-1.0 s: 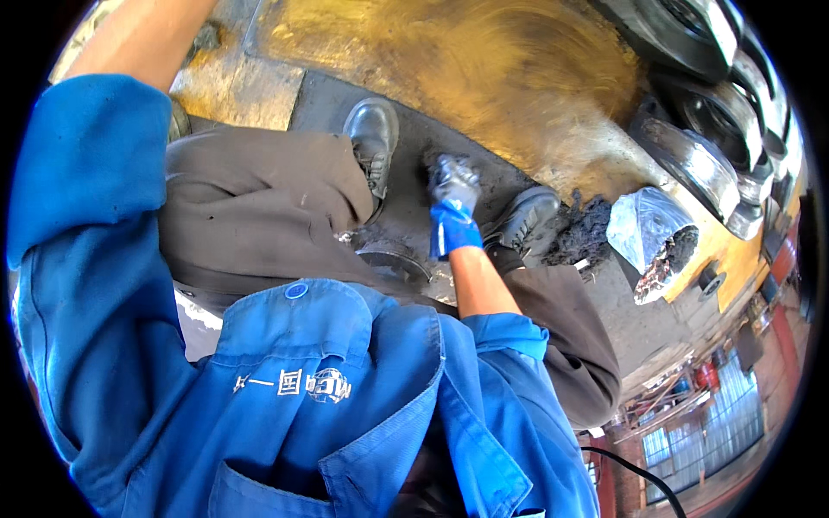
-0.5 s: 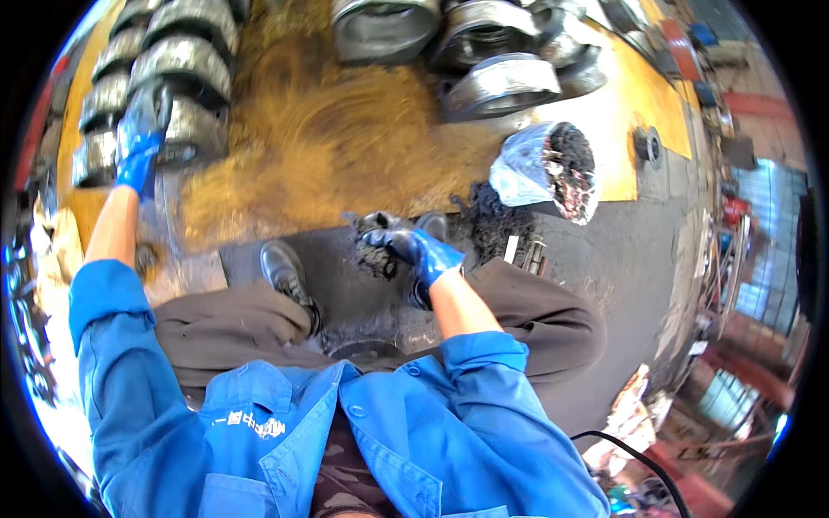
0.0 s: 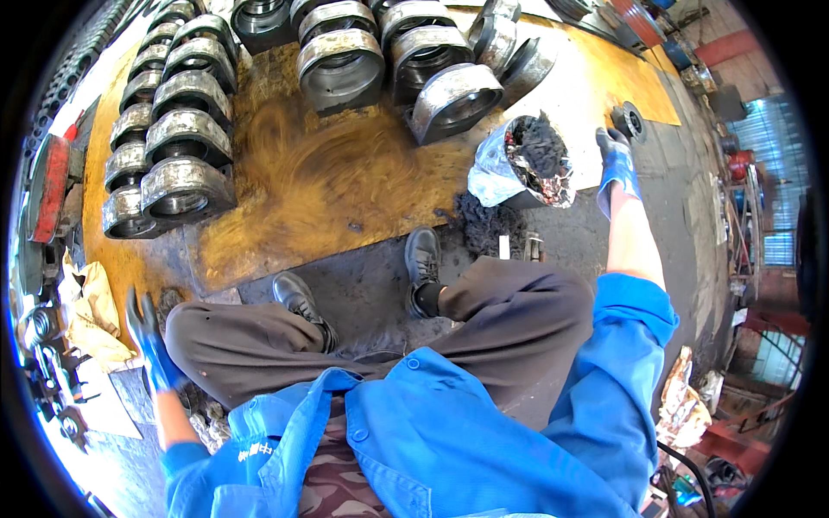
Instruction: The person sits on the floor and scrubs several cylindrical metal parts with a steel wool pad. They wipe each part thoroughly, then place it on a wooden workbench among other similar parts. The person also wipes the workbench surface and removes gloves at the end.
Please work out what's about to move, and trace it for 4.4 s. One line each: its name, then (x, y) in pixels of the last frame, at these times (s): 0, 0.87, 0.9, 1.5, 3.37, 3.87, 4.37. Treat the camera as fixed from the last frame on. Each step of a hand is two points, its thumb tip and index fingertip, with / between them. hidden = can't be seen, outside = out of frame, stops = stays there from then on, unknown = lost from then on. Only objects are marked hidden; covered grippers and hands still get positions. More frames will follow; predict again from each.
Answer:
pair of blue rubber gloves: hidden hidden hidden hidden (195, 168) (188, 160) (211, 146)
left hand: (156, 308)/(141, 285) (107, 265)/(109, 217) (114, 239)/(115, 195) (180, 122)/(202, 128) (163, 156)/(175, 155) (175, 122)/(171, 94) (183, 132)/(186, 105)
right hand: (591, 129)/(598, 132) (351, 48)/(279, 86) (319, 61)/(252, 105) (221, 170)/(193, 166) (208, 187)/(193, 176) (181, 132)/(169, 115) (211, 104)/(204, 108)

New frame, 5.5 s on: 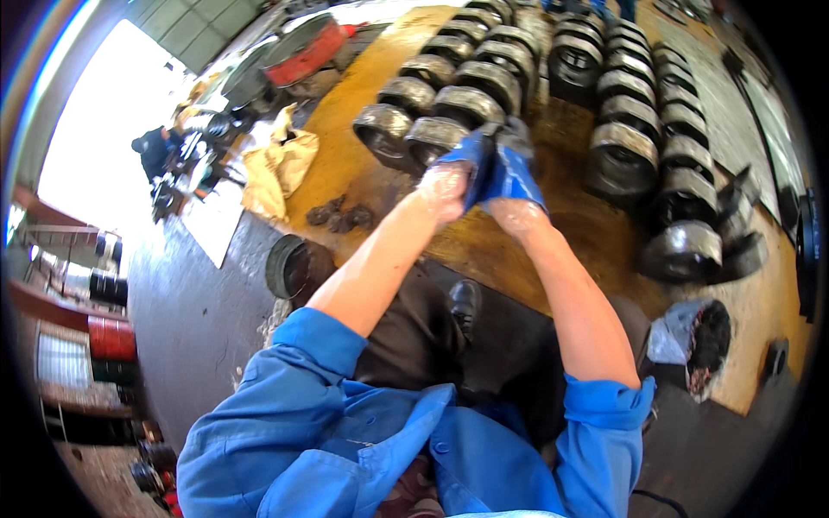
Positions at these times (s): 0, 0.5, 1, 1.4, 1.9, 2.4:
pair of blue rubber gloves: (496, 166) (510, 176) (558, 188) (671, 120) (675, 150) (675, 150)
left hand: (490, 133)/(505, 129) (518, 159)/(531, 156) (570, 170)/(582, 168) (676, 140)/(679, 126) (656, 192)/(651, 198) (386, 226)/(393, 220)
right hand: (481, 161)/(473, 145) (508, 170)/(498, 166) (563, 179)/(549, 165) (683, 129)/(676, 114) (671, 228)/(668, 226) outside

